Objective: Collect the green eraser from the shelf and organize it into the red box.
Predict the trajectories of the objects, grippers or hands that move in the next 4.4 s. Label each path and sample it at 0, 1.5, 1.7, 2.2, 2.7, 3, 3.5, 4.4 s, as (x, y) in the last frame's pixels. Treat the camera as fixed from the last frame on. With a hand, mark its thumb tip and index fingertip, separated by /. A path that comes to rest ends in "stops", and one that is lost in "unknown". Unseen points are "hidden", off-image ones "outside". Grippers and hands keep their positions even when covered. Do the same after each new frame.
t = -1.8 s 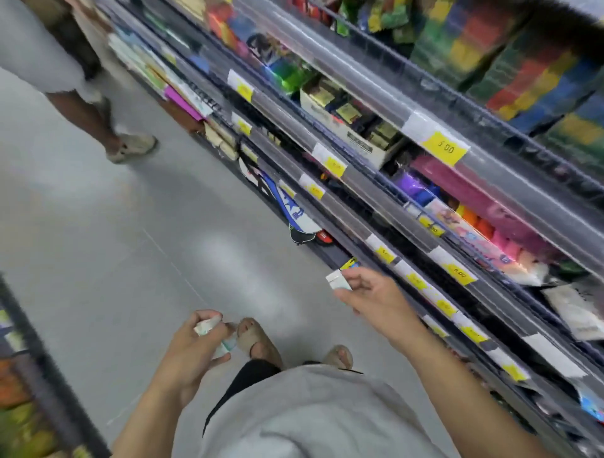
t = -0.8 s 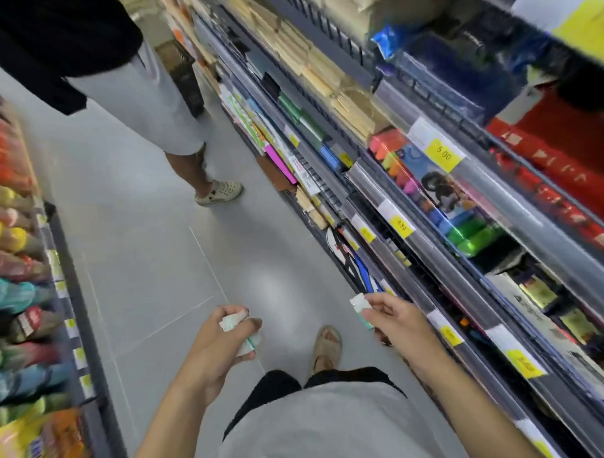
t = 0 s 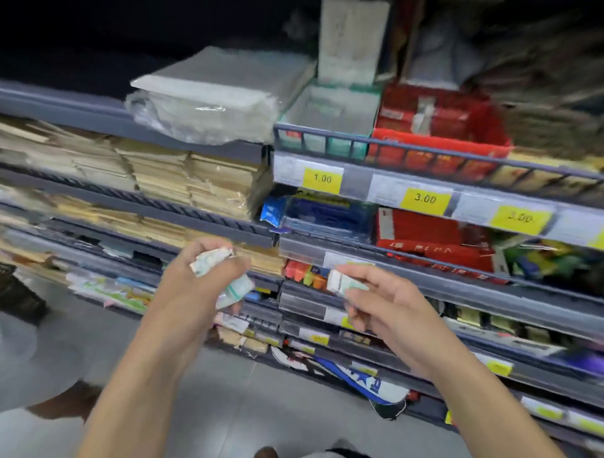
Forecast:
bunch of green and white erasers: (222, 276) (247, 93) (247, 90) (243, 76) (235, 82) (221, 81) (224, 86) (240, 82)
green and white eraser: hidden hidden hidden (271, 101) (308, 78) (320, 97) (309, 111) hidden
left hand: (250, 264)/(234, 254) (279, 81)/(262, 71) (280, 70)/(262, 67) (276, 35)/(262, 58) (276, 63)/(252, 60) (255, 66)/(238, 58) (257, 72)/(239, 63) (295, 90)/(263, 64)
right hand: (346, 297)/(333, 275) (355, 110)/(355, 110) (351, 100)/(359, 108) (279, 95)/(275, 77) (305, 88)/(307, 59) (326, 97)/(328, 89) (320, 118)/(313, 111) (274, 69)/(274, 80)

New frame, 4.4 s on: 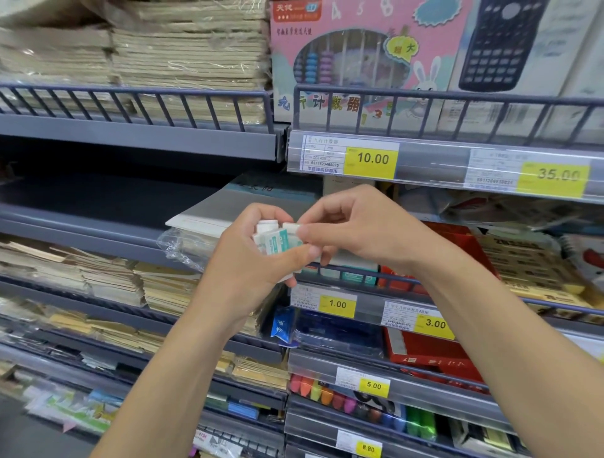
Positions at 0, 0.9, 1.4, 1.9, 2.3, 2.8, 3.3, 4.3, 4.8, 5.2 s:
bunch of green and white erasers: (275, 242) (276, 246) (276, 243) (266, 239) (268, 233) (276, 239) (263, 240) (253, 234) (276, 242) (274, 249)
green and white eraser: (292, 233) (311, 232) (315, 228) (357, 234) (345, 243) hidden hidden hidden hidden hidden
green and white eraser: hidden hidden hidden hidden hidden hidden hidden hidden (291, 236) (303, 232)
left hand: (322, 250)/(293, 226) (310, 234)/(306, 227) (308, 225)/(305, 225) (302, 222)/(277, 232) (298, 239)/(279, 230) (300, 229)/(293, 220) (292, 223)/(279, 228) (271, 236)/(263, 208) (293, 221)/(290, 225) (302, 221)/(300, 244)
right hand: (303, 231)/(301, 237) (322, 229)/(308, 215) (319, 244)/(309, 210) (362, 234)/(354, 228) (362, 241)/(348, 243) (307, 221)/(290, 205) (283, 258)/(275, 213) (333, 244)/(321, 249) (319, 219)/(309, 225) (314, 235)/(309, 217)

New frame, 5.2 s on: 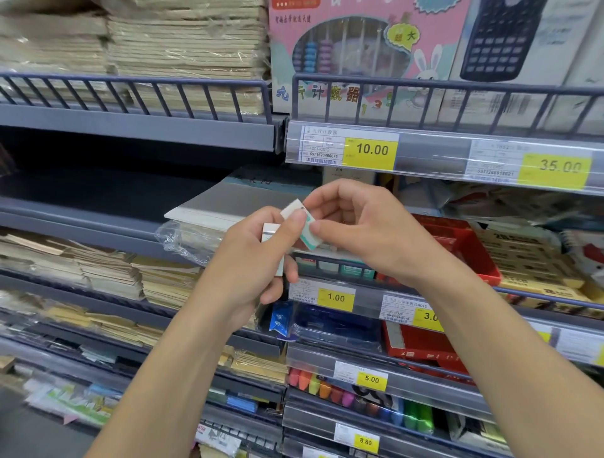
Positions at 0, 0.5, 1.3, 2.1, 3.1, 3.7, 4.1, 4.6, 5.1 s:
bunch of green and white erasers: (273, 242) (274, 241) (270, 226) (265, 228) hidden hidden hidden hidden hidden
green and white eraser: (302, 225) (312, 224) (349, 247) hidden hidden hidden hidden hidden hidden
green and white eraser: hidden hidden (275, 221) (300, 229) hidden hidden hidden hidden hidden
green and white eraser: hidden hidden hidden hidden (273, 233) (306, 226) (350, 220) (346, 254) hidden
left hand: (302, 213)/(299, 236) (305, 215)/(303, 228) (279, 216)/(282, 212) (296, 220)/(293, 226) (281, 220)/(285, 216) (303, 213)/(295, 216) (324, 231)/(321, 223) (326, 269)/(332, 254) (312, 262)/(321, 238)
right hand: (314, 227)/(308, 209) (314, 236)/(300, 209) (364, 243)/(350, 245) (323, 227)/(307, 207) (320, 250)/(316, 247) (307, 243)/(298, 220) (352, 224)/(347, 210) (355, 255)/(354, 253) (356, 233)/(345, 216)

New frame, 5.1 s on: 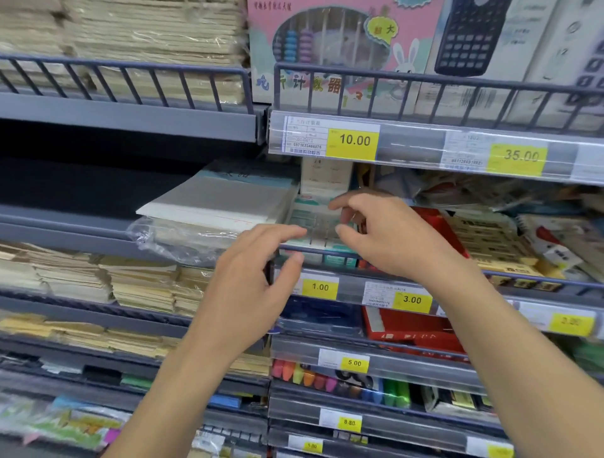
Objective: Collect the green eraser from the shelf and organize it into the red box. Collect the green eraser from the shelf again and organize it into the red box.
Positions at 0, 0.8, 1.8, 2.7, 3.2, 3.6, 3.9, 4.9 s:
left hand: (297, 252)/(305, 229) outside outside outside outside outside outside outside
right hand: (338, 223)/(327, 206) outside outside outside outside outside outside outside

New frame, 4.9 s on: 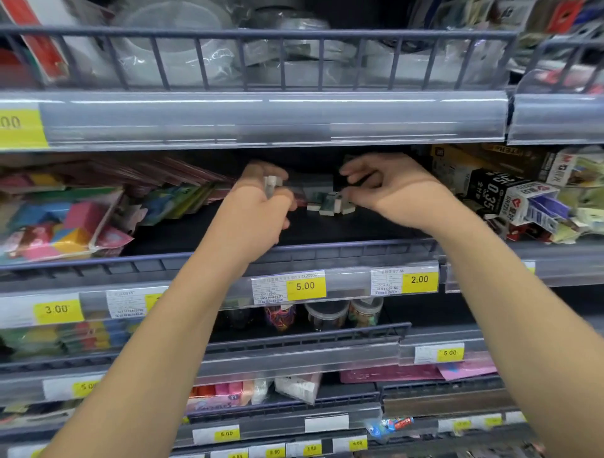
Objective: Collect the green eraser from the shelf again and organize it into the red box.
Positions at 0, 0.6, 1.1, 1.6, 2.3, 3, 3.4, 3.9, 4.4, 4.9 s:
bunch of green and white erasers: (272, 185) (269, 192) (290, 195) (273, 196) (265, 187) (276, 203) (275, 202) (266, 191) (265, 195) (272, 204)
green and white eraser: hidden hidden hidden hidden hidden (361, 200) (361, 202) (296, 178) hidden hidden
left hand: (284, 192)/(288, 180) (304, 191)/(281, 181) (309, 203)/(290, 184) (297, 203)/(288, 184) (294, 174)/(271, 175) (284, 205)/(289, 185) (293, 208)/(288, 186) (295, 184)/(278, 173) (291, 184)/(268, 173) (286, 207)/(268, 182)
right hand: (341, 192)/(338, 173) (337, 196)/(327, 179) (296, 202)/(296, 184) (308, 200)/(312, 187) (283, 210)/(276, 180) (360, 207)/(355, 181) (363, 209)/(359, 201) (293, 187)/(296, 170) (285, 214)/(277, 188) (330, 202)/(329, 188)

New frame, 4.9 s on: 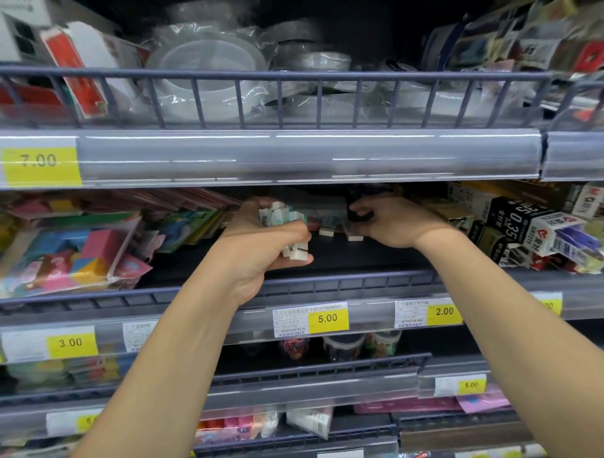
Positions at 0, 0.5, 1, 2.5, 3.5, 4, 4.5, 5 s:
bunch of green and white erasers: (285, 227) (288, 226) (287, 227) (265, 267) outside outside hidden outside
green and white eraser: (352, 231) (338, 220) hidden hidden hidden hidden hidden hidden
green and white eraser: (328, 227) (328, 227) hidden (351, 246) outside outside outside outside
left hand: (307, 236)/(288, 210) (313, 239)/(300, 227) (312, 244)/(298, 215) (298, 286)/(278, 243) outside outside outside outside
right hand: (347, 228)/(345, 213) (346, 235)/(337, 215) (305, 237)/(298, 213) (354, 261)/(348, 244) outside outside outside outside

